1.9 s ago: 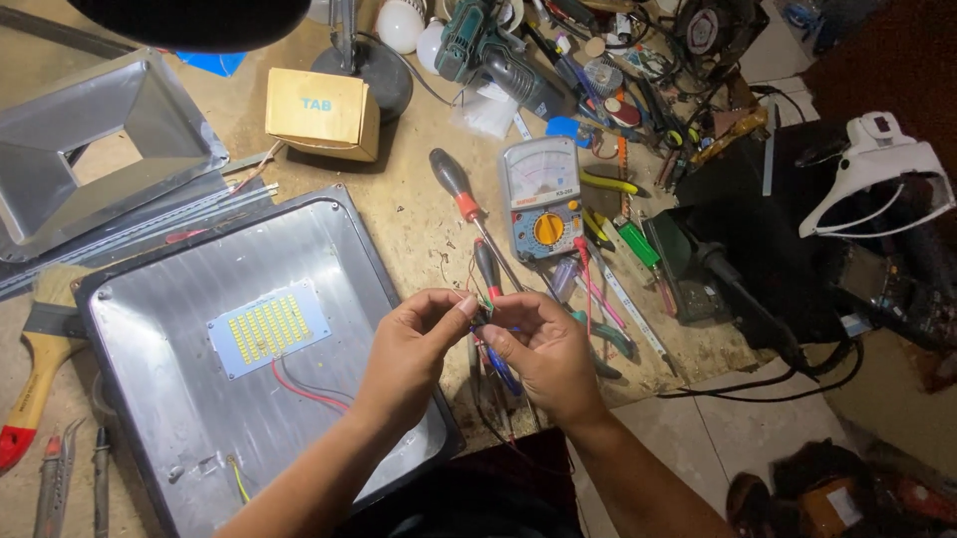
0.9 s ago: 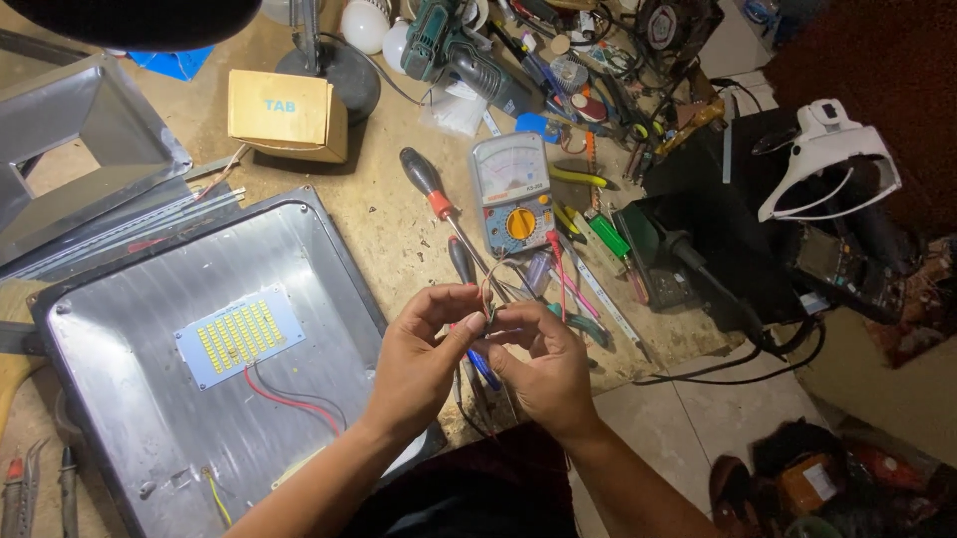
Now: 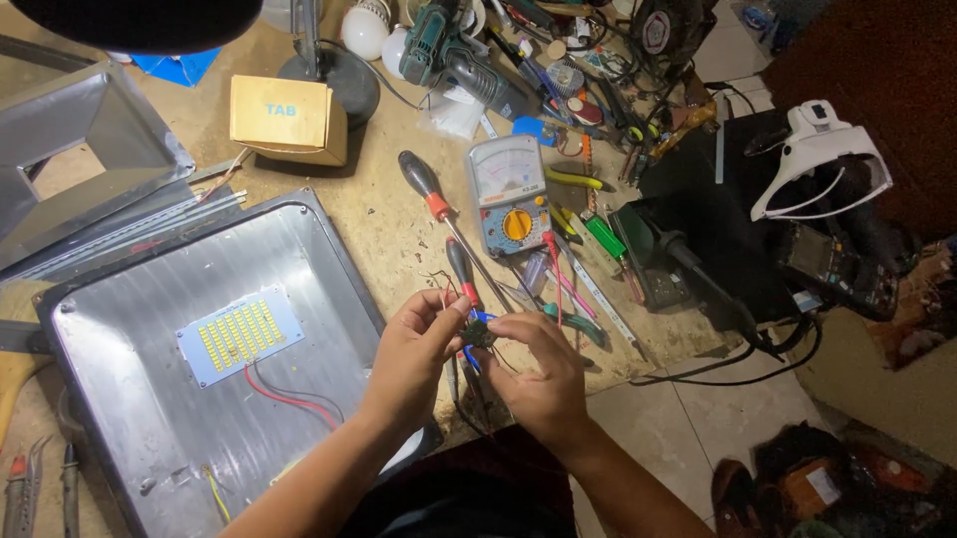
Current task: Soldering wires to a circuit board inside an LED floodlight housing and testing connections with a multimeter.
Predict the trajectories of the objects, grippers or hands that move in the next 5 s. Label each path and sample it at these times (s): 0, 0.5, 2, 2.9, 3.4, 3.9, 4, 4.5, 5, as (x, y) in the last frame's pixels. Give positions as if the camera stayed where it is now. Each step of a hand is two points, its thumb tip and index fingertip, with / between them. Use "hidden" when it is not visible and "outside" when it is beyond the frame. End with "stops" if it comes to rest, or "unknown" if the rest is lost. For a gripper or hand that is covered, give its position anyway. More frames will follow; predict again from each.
small green circuit board: (477, 332) (475, 329) (472, 313) (466, 319) (463, 324) (476, 317) (477, 313) (470, 307) (465, 300)
black soldering iron: (703, 279) (703, 279) (703, 279) (703, 279) (703, 279) (703, 279) (703, 279) (703, 279) (727, 298)
left hand: (468, 302)/(461, 306) (430, 276)/(421, 288) (451, 316)/(452, 305) (420, 315)/(426, 275) (447, 317)/(448, 314) (455, 310)/(459, 315) (456, 309)/(460, 313) (442, 299)/(448, 303) (435, 295)/(441, 302)
right hand: (479, 352)/(490, 328) (477, 351)/(489, 315) (467, 334)/(487, 303) (476, 344)/(482, 309) (463, 348)/(478, 311) (476, 339)/(496, 307) (477, 333)/(497, 305) (685, 284)/(691, 279) (757, 316)/(750, 301)

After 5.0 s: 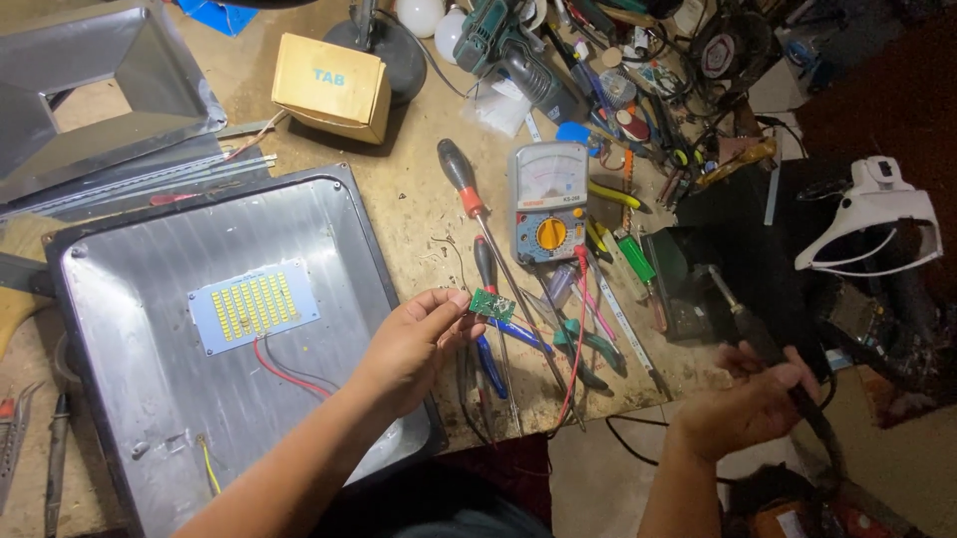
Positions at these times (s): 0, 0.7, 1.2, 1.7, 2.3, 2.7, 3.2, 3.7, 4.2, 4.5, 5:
small green circuit board: (492, 306) (477, 294) (477, 294) (479, 296) (479, 296) (479, 296) (479, 283) (480, 250) (471, 266) (458, 272) (458, 272)
black soldering iron: (763, 347) (574, 376) (563, 381) (556, 378) (556, 380) (556, 382) (577, 374) (611, 357) (574, 352) (498, 368) (374, 403)
thin white wire: (461, 269) (445, 261) (443, 258) (445, 259) (445, 260) (446, 259) (454, 247) (455, 226) (442, 262) (419, 337) (314, 398)
left hand: (463, 296)/(467, 304) (451, 287)/(456, 294) (450, 287)/(454, 292) (452, 288)/(455, 292) (452, 287)/(454, 293) (452, 287)/(455, 293) (454, 275)/(458, 282) (456, 244)/(455, 254) (457, 288)/(457, 297) (423, 347)/(426, 353) (341, 411)/(349, 421)
right hand: (792, 370)/(783, 352) (578, 390)/(582, 367) (551, 386)/(557, 362) (540, 386)/(550, 359) (538, 384)/(549, 357) (540, 384)/(542, 362) (562, 374)/(568, 353) (606, 366)/(616, 343) (560, 375)/(548, 348) (443, 390)/(468, 362) (358, 431)/(367, 431)

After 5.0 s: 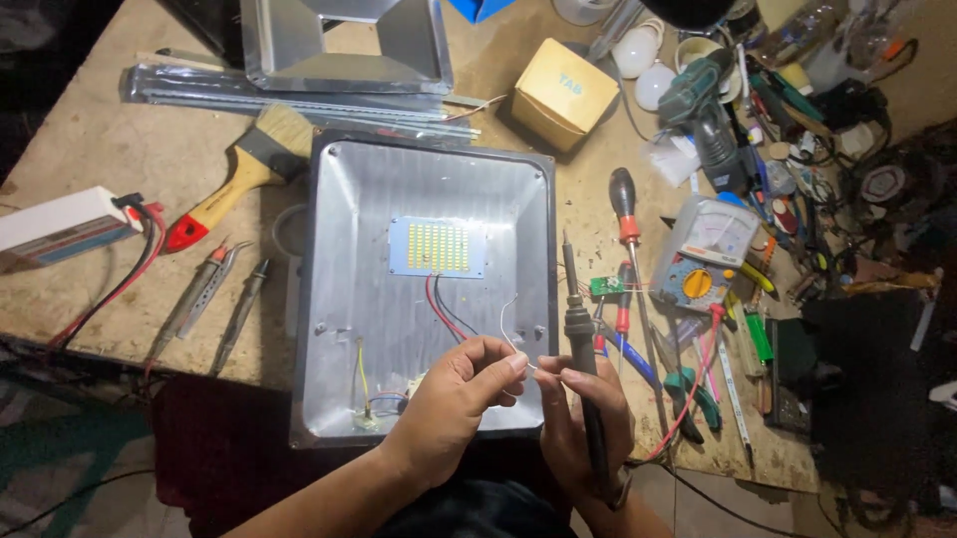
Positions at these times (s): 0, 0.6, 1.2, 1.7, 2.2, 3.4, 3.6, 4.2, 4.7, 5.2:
black soldering iron: (583, 359) (530, 355) (525, 346) (527, 339) (538, 335) (547, 330) (545, 331) stops
thin white wire: (508, 338) (485, 345) (458, 359) (452, 363) (455, 363) (472, 378) (471, 377) (460, 376) (472, 372) (472, 370)
left hand: (522, 358)/(522, 370) (483, 355)/(485, 364) (425, 329)/(445, 324) (419, 337)/(423, 332) (417, 337)/(427, 336) (446, 367)/(454, 377) (457, 377)/(447, 385) (437, 364)/(434, 356) (479, 370)/(479, 357) (488, 359)/(487, 350)
right hand: (545, 380)/(565, 381) (496, 375)/(517, 382) (491, 371)/(511, 367) (493, 370)/(515, 362) (502, 362)/(523, 356) (512, 358)/(533, 352) stops

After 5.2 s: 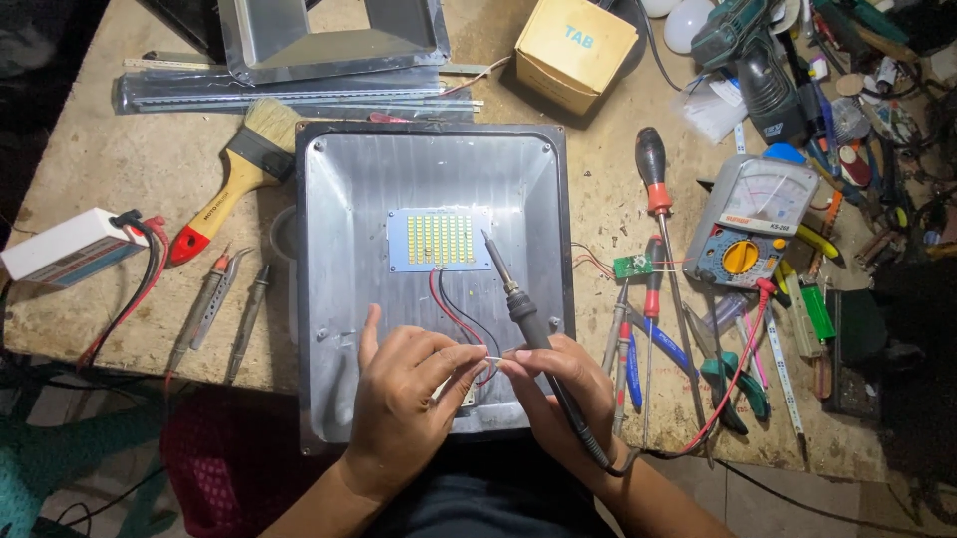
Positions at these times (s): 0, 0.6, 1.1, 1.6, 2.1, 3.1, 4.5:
black soldering iron: (537, 338) (570, 335) (617, 320) (618, 313) (607, 311) (640, 311) (636, 319)
thin white wire: (487, 360) (472, 350) (445, 315) (432, 311) (431, 313) (397, 297) (397, 297)
left hand: (484, 365)/(482, 355) (476, 352)/(473, 351) (438, 317)/(438, 314) (411, 310)/(416, 317) (409, 310)/(417, 313) (359, 420)/(372, 397) (252, 456)/(271, 448)
right hand: (506, 367)/(521, 362) (550, 364)/(553, 361) (606, 343)/(630, 314) (612, 341)/(633, 310) (619, 328)/(618, 305) (651, 337)/(665, 302) (638, 341)/(643, 314)

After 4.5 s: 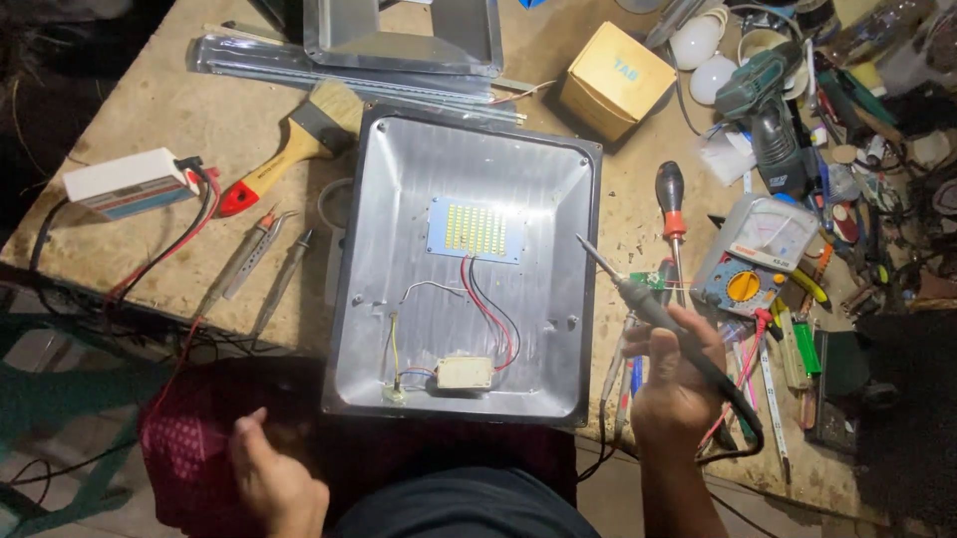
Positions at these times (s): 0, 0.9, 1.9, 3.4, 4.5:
black soldering iron: (659, 317) (607, 302) (595, 300) stops
thin white wire: (423, 284) (471, 288) (474, 272) (479, 282) (475, 282)
left hand: (249, 423)/(269, 418) (500, 265)/(509, 251) (494, 236)/(496, 229) (490, 260)/(492, 255) (486, 259)/(485, 253)
right hand: (661, 335)/(665, 314) (599, 307)/(604, 295) (585, 304)/(596, 293) stops

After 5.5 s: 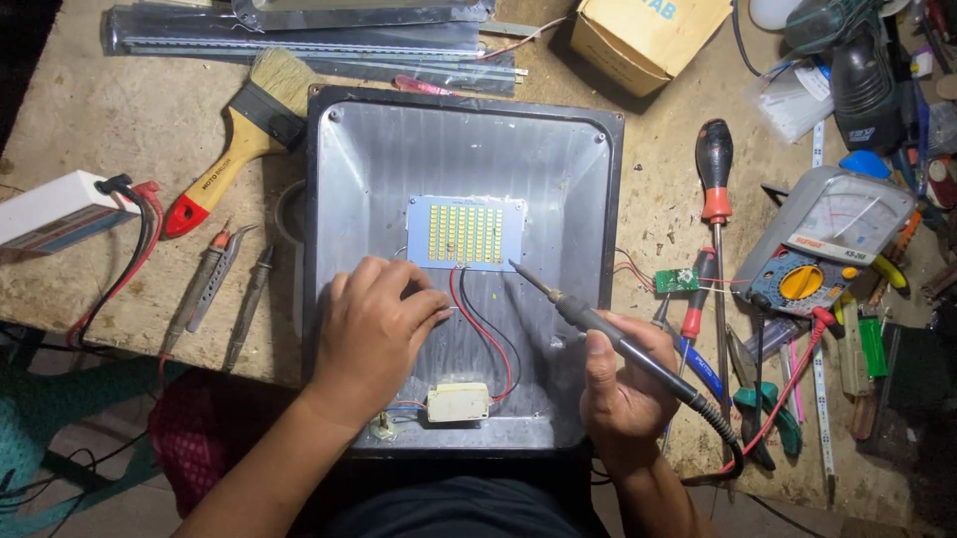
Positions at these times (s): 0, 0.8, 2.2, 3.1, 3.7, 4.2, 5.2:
thin white wire: (447, 308) (473, 258) (494, 257) stops
left hand: (444, 315)/(442, 305) (472, 256)/(468, 256) (482, 242)/(481, 253) (473, 242)/(476, 260) stops
right hand: (596, 339)/(608, 320) (596, 341)/(612, 319) (579, 340)/(596, 315) (575, 336)/(592, 312) (586, 340)/(601, 316) (584, 337)/(600, 314) (578, 336)/(594, 313)

